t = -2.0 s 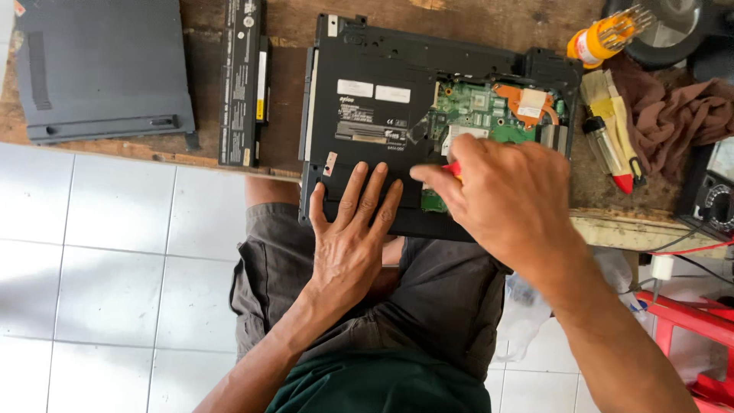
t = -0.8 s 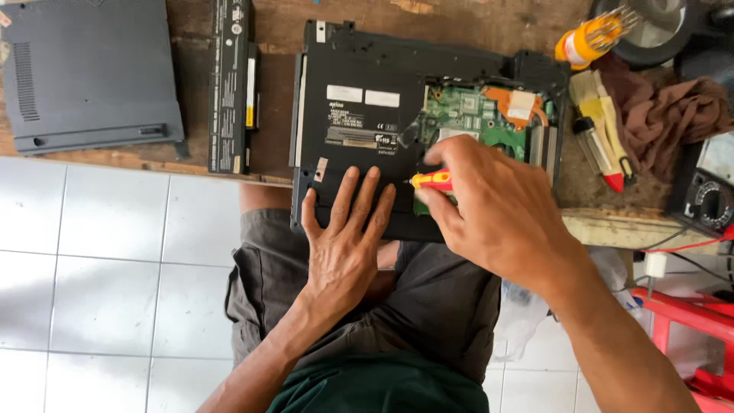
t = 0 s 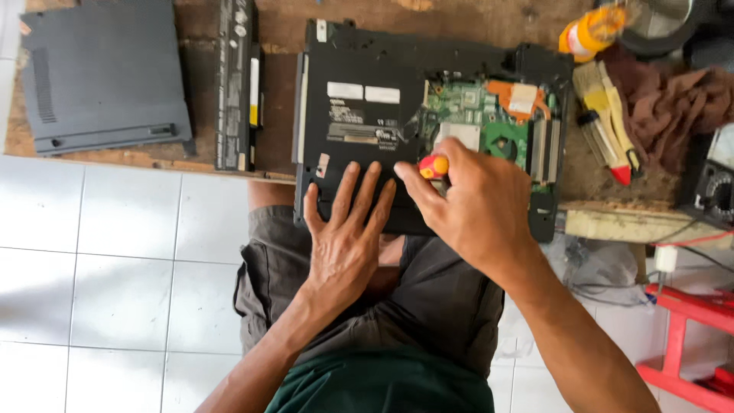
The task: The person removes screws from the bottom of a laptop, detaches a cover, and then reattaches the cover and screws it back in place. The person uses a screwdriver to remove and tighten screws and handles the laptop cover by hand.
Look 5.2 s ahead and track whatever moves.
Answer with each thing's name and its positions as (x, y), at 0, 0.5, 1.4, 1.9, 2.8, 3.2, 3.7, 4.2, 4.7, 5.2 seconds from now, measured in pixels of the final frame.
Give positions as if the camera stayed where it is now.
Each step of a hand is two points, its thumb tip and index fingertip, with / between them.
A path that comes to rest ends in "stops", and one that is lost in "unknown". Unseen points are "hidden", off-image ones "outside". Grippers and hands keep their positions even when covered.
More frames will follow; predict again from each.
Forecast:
red and yellow screwdriver: (434, 166) (617, 142) (595, 136) (596, 135) (593, 136) (594, 137) (596, 135) (597, 135) (608, 129) (577, 134)
left hand: (374, 215)/(392, 183) (409, 242)/(417, 195) (366, 172)/(368, 138) outside outside outside outside outside (317, 96)/(320, 84) (343, 173)/(334, 171)
right hand: (399, 168)/(444, 176) (599, 130)/(614, 120) (582, 126)/(596, 108) (583, 128)/(597, 109) (581, 127)/(595, 110) (581, 127)/(595, 110) (584, 124)/(597, 108) (584, 123)/(596, 106) (597, 125)/(617, 115) (560, 131)/(580, 121)

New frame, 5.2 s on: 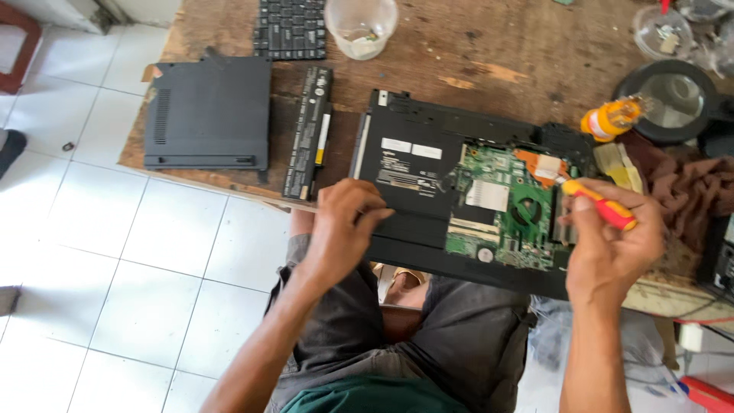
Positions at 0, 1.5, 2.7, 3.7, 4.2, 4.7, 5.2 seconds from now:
red and yellow screwdriver: (596, 202) (452, 224) (437, 215) (376, 200) (375, 195) stops
left hand: (389, 211)/(382, 209) (401, 217)/(406, 188) (370, 235)/(334, 193) (368, 237)/(338, 199) (367, 212)/(367, 197) (368, 207)/(370, 196) (364, 208)/(374, 201)
right hand: (582, 198)/(600, 191) (438, 225)/(449, 211) (421, 218)/(427, 203) (370, 206)/(361, 195) (346, 206)/(383, 187) (344, 201)/(398, 203) (343, 202)/(391, 190)

